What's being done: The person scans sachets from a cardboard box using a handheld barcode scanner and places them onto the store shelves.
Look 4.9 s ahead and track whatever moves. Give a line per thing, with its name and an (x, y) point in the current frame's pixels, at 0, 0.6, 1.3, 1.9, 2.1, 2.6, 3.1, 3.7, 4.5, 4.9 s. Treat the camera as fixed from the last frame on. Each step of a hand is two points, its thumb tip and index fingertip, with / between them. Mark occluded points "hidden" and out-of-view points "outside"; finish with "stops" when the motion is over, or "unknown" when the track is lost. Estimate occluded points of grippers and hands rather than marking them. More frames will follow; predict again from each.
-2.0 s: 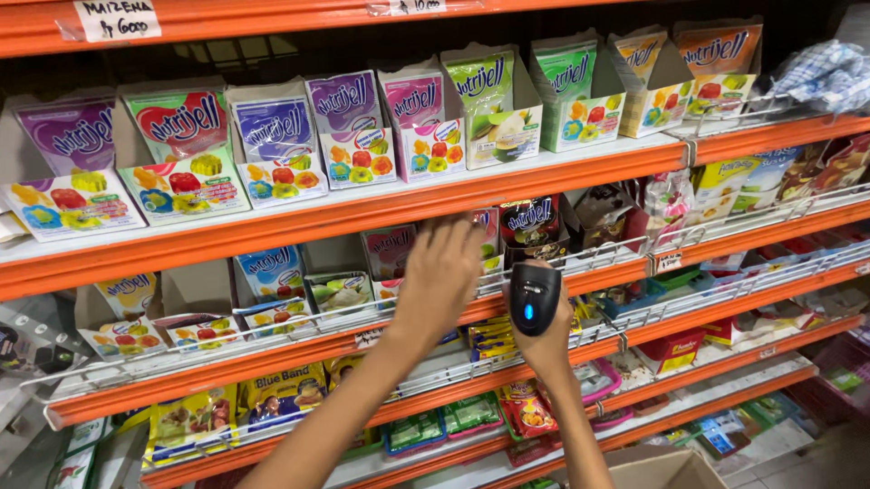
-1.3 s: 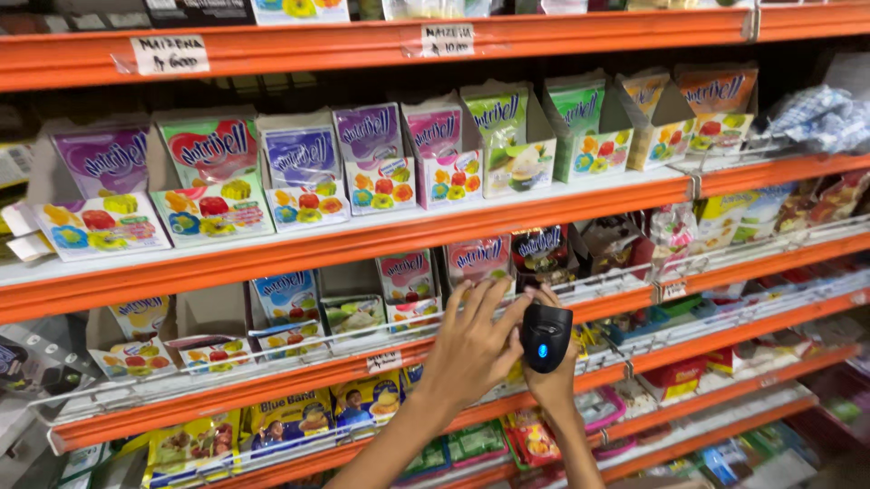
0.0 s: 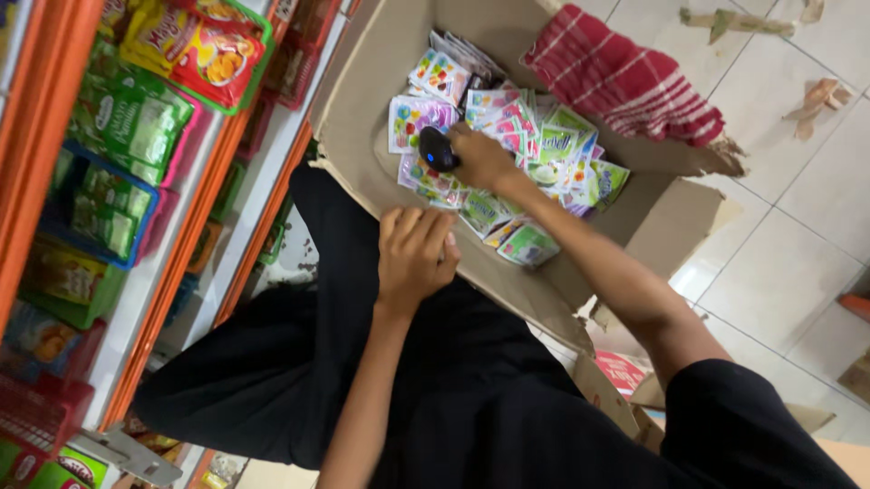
black handheld barcode scanner: (438, 149) (481, 145) (531, 147) (365, 403) (353, 425) (372, 387) (365, 359) (371, 350) (377, 319) (244, 234)
pink Nutrijell sachet: hidden hidden (456, 180) (289, 331) (288, 347) (223, 485) (257, 414) (263, 356) (313, 390) (114, 402)
left hand: (452, 236)/(452, 219) (447, 225)/(447, 204) (425, 242)/(391, 209) (269, 364)/(280, 353) (276, 383)/(281, 379) outside/(204, 473) (224, 427)/(223, 417) (273, 379)/(272, 374) (281, 428)/(241, 420) outside
right hand: (455, 168)/(451, 144) (496, 166)/(492, 138) (490, 174)/(504, 165) (383, 398)/(373, 383) (385, 421)/(365, 410) (370, 399)/(360, 381) (349, 385)/(359, 362) (355, 377)/(362, 355) (356, 376)/(348, 340) (218, 321)/(234, 287)

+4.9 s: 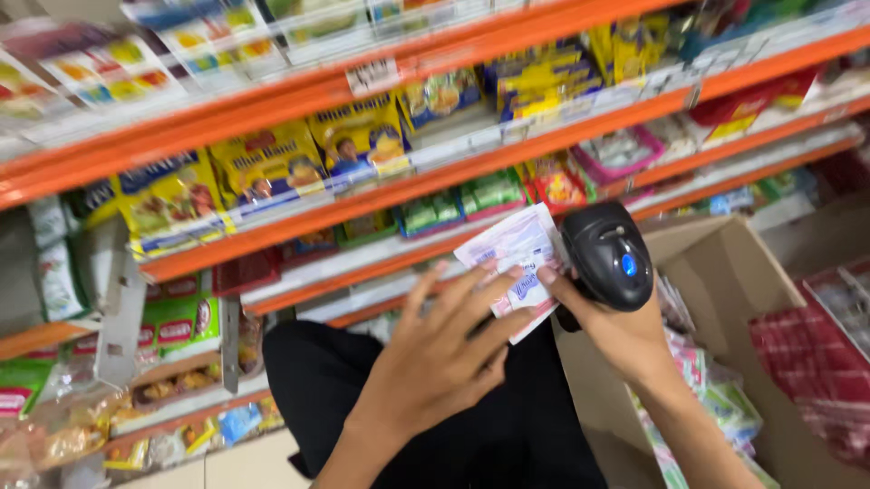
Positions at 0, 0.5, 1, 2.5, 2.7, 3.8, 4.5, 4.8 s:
black handheld barcode scanner: (606, 257) (592, 51) (552, 53) (778, 272) (736, 288) (751, 343) (491, 438) (477, 441)
pink Nutrijell sachet: (514, 265) outside outside hidden hidden hidden hidden hidden
pink Nutrijell sachet: hidden hidden hidden hidden (692, 292) (680, 334) (464, 338) (448, 344)
left hand: (495, 348)/(504, 308) outside outside (697, 255)/(696, 236) (677, 270)/(678, 255) (628, 321)/(653, 288) (444, 329)/(445, 328) (440, 342)/(443, 335)
right hand: (542, 281)/(564, 274) (567, 57)/(591, 17) (539, 69)/outside (769, 272)/(753, 266) (711, 300)/(708, 295) (694, 345)/(712, 341) (518, 455)/(507, 421) (492, 448)/(493, 430)

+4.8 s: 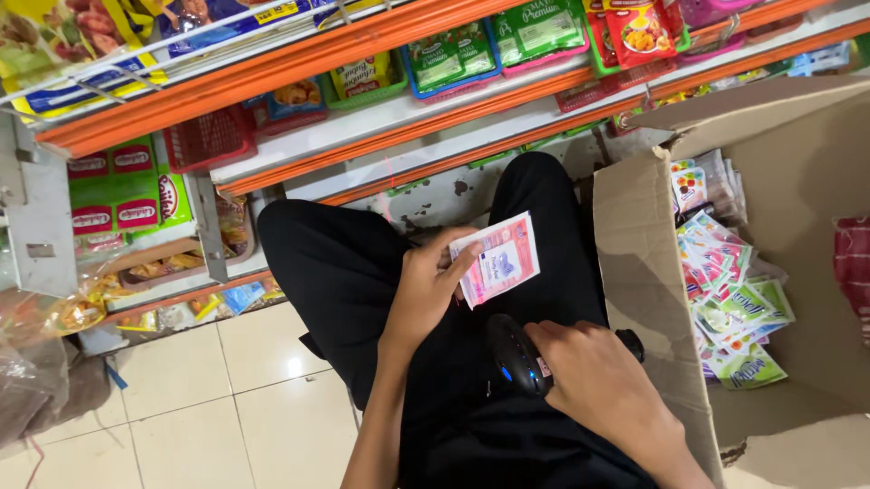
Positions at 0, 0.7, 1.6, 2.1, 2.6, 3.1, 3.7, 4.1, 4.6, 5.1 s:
black handheld barcode scanner: (518, 355) (580, 275) (577, 270) (586, 260) (673, 210) outside hidden outside outside (828, 149)
pink Nutrijell sachet: (495, 258) (504, 305) (387, 244) (402, 254) (513, 250) outside hidden hidden outside outside
left hand: (479, 248)/(481, 237) (479, 279)/(467, 290) (415, 247)/(426, 270) (415, 257)/(427, 252) (482, 222)/(468, 223) unknown
right hand: (535, 363)/(537, 344) (528, 291)/(547, 297) (535, 280)/(542, 280) (543, 274)/(551, 276) (610, 226)/(610, 178) outside unknown

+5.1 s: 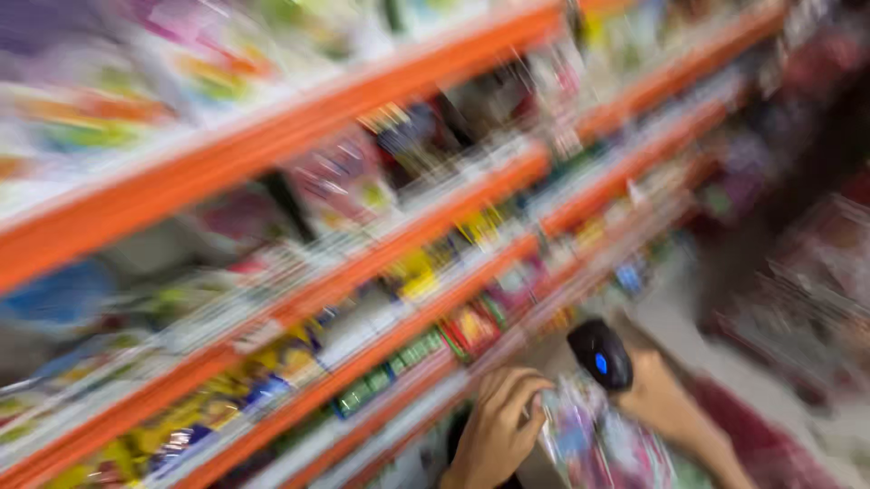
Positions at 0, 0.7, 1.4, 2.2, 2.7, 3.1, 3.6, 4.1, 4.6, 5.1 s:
black handheld barcode scanner: (600, 356) (588, 421) (710, 441) outside outside outside outside (515, 425) (545, 249) (510, 174)
pink Nutrijell sachet: hidden (587, 457) (658, 472) outside outside outside outside outside (426, 267) (368, 190)
left hand: (539, 407)/(541, 391) (601, 485)/(600, 472) (609, 455)/(611, 435) outside outside outside outside (402, 463)/(408, 451) (424, 378)/(416, 295) (340, 236)/(353, 181)
right hand: (609, 399)/(607, 379) (597, 448)/(602, 427) (679, 463)/(685, 457) outside outside outside outside (502, 482)/(487, 432) (481, 286)/(513, 263) (457, 180)/(460, 174)

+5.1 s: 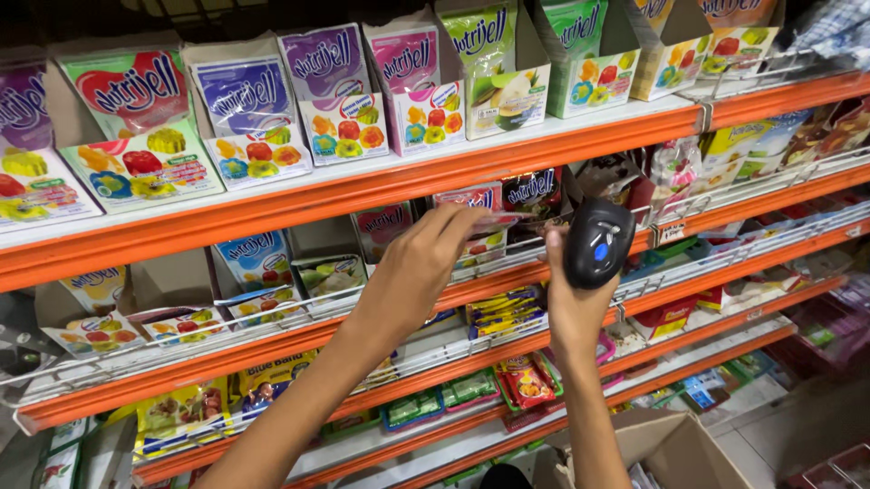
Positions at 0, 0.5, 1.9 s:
black handheld barcode scanner: (597, 243) (544, 276) outside
left hand: (457, 248)/(481, 212) (451, 236)/(457, 186) outside
right hand: (552, 235)/(555, 232) (509, 278)/(513, 284) outside

